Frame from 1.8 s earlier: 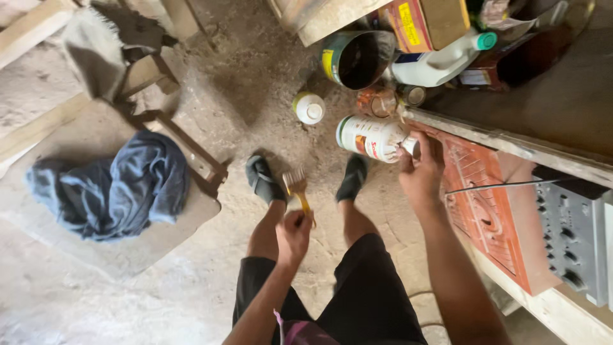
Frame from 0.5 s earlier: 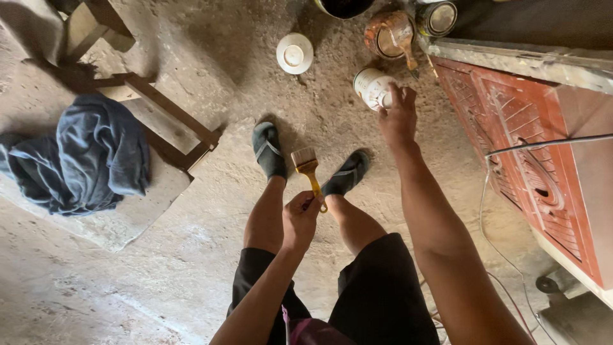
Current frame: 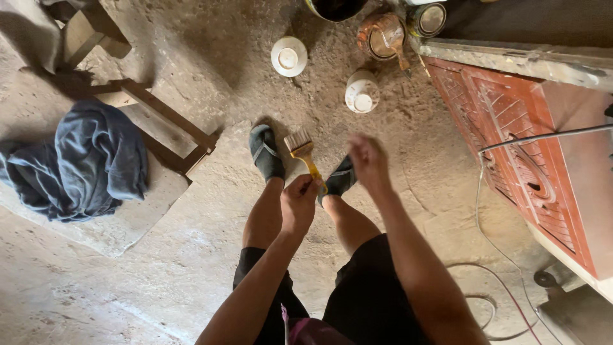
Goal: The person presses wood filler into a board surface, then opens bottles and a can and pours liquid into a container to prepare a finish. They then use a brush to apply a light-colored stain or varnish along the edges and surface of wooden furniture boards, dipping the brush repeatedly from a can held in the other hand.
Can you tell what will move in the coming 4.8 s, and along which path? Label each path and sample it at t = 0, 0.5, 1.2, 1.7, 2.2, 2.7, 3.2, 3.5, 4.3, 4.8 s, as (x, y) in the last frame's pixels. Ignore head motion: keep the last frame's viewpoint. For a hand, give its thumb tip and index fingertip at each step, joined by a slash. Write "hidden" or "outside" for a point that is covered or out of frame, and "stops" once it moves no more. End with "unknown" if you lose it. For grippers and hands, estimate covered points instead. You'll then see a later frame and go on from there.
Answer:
yellow-handled paintbrush: (306, 157) (348, 183) (391, 53) (393, 55) (395, 56) (397, 58) (380, 58) (395, 60) (391, 59) (426, 69)
stained white plastic bottle: (362, 94) (362, 94) (362, 94) (362, 94) (362, 94) (362, 94) (362, 94) (362, 94) (362, 94) (385, 93)
left hand: (324, 170)/(322, 169) (344, 258)/(342, 240) (316, 87)/(313, 60) (505, 126)/(514, 51) unknown
right hand: (346, 138)/(347, 126) (351, 204)/(348, 201) (390, 63)/(392, 52) (405, 46)/(409, 45) (405, 51)/(409, 54) (402, 49)/(404, 41) (399, 54)/(402, 51) (413, 54)/(413, 52) (399, 47)/(400, 43) (426, 60)/(431, 56)

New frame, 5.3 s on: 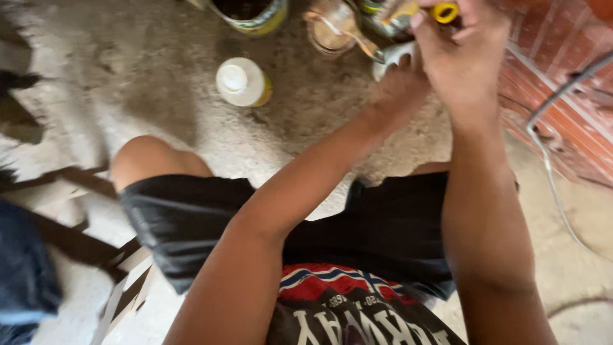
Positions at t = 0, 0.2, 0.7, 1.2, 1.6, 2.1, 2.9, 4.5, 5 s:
yellow-handled paintbrush: (414, 8) (390, 19) (316, 103) (322, 105) stops
stained white plastic bottle: (395, 61) (405, 70) stops
white bottle with yellow label: (243, 82) (243, 82) (243, 82) (251, 85) (257, 89) (250, 88) (241, 95) (308, 60) (325, 49)
white screw cap: (232, 78) (232, 78) (241, 79) (250, 81) (257, 83) (255, 85) (242, 93) hidden hidden
left hand: (421, 83)/(431, 50) (348, 106)/(352, 86) (249, 97)/(250, 55) (252, 95)/(255, 55) (272, 90)/(234, 56) (256, 104)/(237, 62) (241, 99)/(222, 81) unknown
right hand: (428, 23)/(427, 15) (398, 20)/(398, 18) (324, 99)/(314, 94) (280, 106)/(263, 48) (263, 116)/(254, 62) (250, 123)/(237, 52) (230, 121)/(238, 70) (298, 93)/outside (304, 71)/outside

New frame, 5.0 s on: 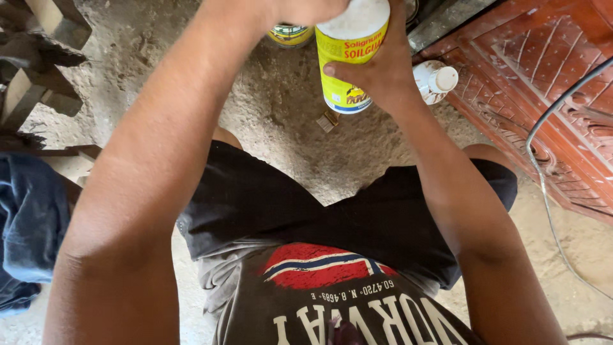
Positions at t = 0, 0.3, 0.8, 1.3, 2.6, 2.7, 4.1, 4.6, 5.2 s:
white bottle with yellow label: (351, 54) (355, 49) (414, 24) (417, 29) (336, 98) (337, 99) (325, 87) (310, 71) (308, 75)
open green and yellow can: (290, 33) (290, 33) (290, 33) (290, 33) (269, 60) (270, 60) (263, 60) (238, 51) (240, 60)
right hand: (329, 72)/outside (330, 63)/outside (382, 59)/outside (384, 61)/outside (331, 122)/(337, 61) (333, 121)/(338, 62) (328, 117)/(331, 49) (299, 93)/(322, 38) (314, 99)/(323, 62)

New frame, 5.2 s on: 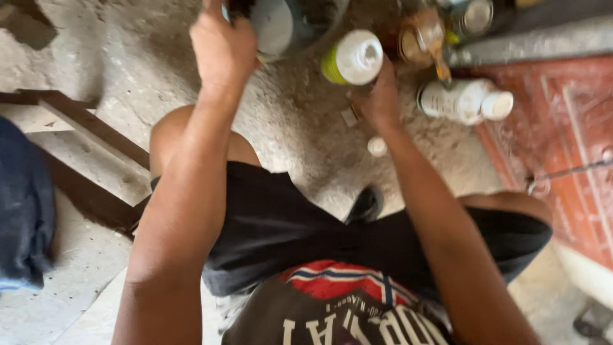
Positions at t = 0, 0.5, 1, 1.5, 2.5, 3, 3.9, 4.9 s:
white screw cap: (376, 147) (376, 147) (394, 98) (373, 54) (374, 51) (375, 53) (375, 55) (368, 54)
open green and yellow can: (289, 25) (283, 47) (270, 16) (278, 10) (285, 8) (266, 9) (261, 6) (261, 6)
left hand: (237, 9)/outside (238, 20)/(246, 44) (236, 18)/(239, 2) (239, 19)/outside (246, 13)/outside (232, 8)/(220, 24) (375, 88)/(353, 20) (373, 86)/(352, 30)
right hand: (347, 87)/(371, 49) (375, 130)/(381, 105) (385, 114)/(399, 80) (369, 70)/(372, 36) (364, 69)/(389, 41) (395, 82)/(361, 50) (369, 77)/(395, 62) (364, 70)/(382, 45)

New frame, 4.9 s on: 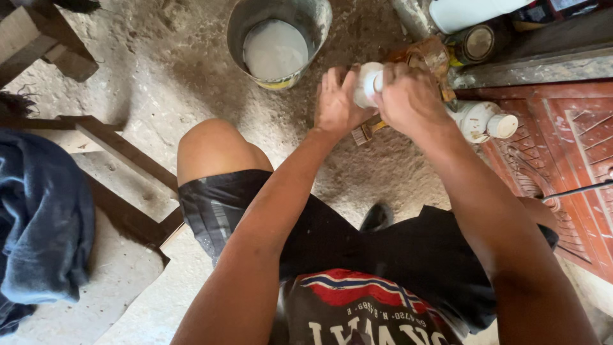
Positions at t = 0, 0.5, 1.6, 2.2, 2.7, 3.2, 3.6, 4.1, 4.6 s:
yellow-handled paintbrush: (374, 128) (374, 128) (374, 128) (374, 128) (371, 132) (410, 149) hidden hidden hidden
white bottle with yellow label: (365, 87) (369, 86) (423, 152) (487, 155) (497, 159) (497, 159) (497, 159) hidden hidden
white screw cap: (377, 81) (380, 81) (461, 160) (527, 160) (524, 163) (524, 163) (524, 163) hidden hidden
open green and yellow can: (278, 40) (278, 40) (278, 40) (278, 40) (280, 46) (244, 75) hidden hidden hidden
left hand: (381, 109)/(362, 58) (381, 111)/(366, 53) (402, 133)/(402, 66) (213, 22)/(192, 2) (253, 55)/(257, 57) (193, 111)/(159, 32) unknown
right hand: (373, 94)/(389, 71) (379, 101)/(397, 80) (434, 173)/(452, 145) (502, 166)/(529, 154) (380, 120)/(380, 108) (429, 125)/(431, 118) unknown

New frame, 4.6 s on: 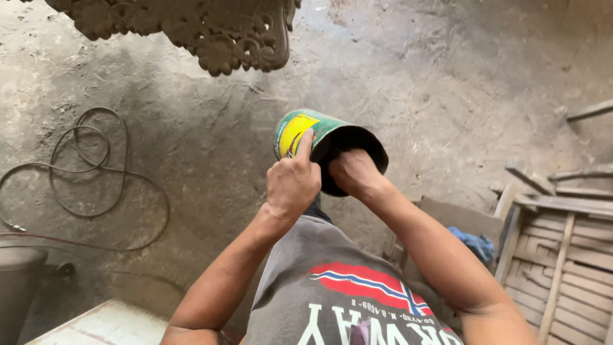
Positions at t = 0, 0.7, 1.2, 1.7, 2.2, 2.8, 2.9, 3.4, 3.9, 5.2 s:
yellow-handled paintbrush: (501, 154) outside outside outside outside outside outside outside outside outside
open green and yellow can: (330, 150) outside outside outside outside outside outside outside outside outside
left hand: (311, 161)/(307, 126) outside outside outside outside outside outside outside outside outside
right hand: (333, 167)/(334, 169) outside outside outside outside outside outside outside outside outside

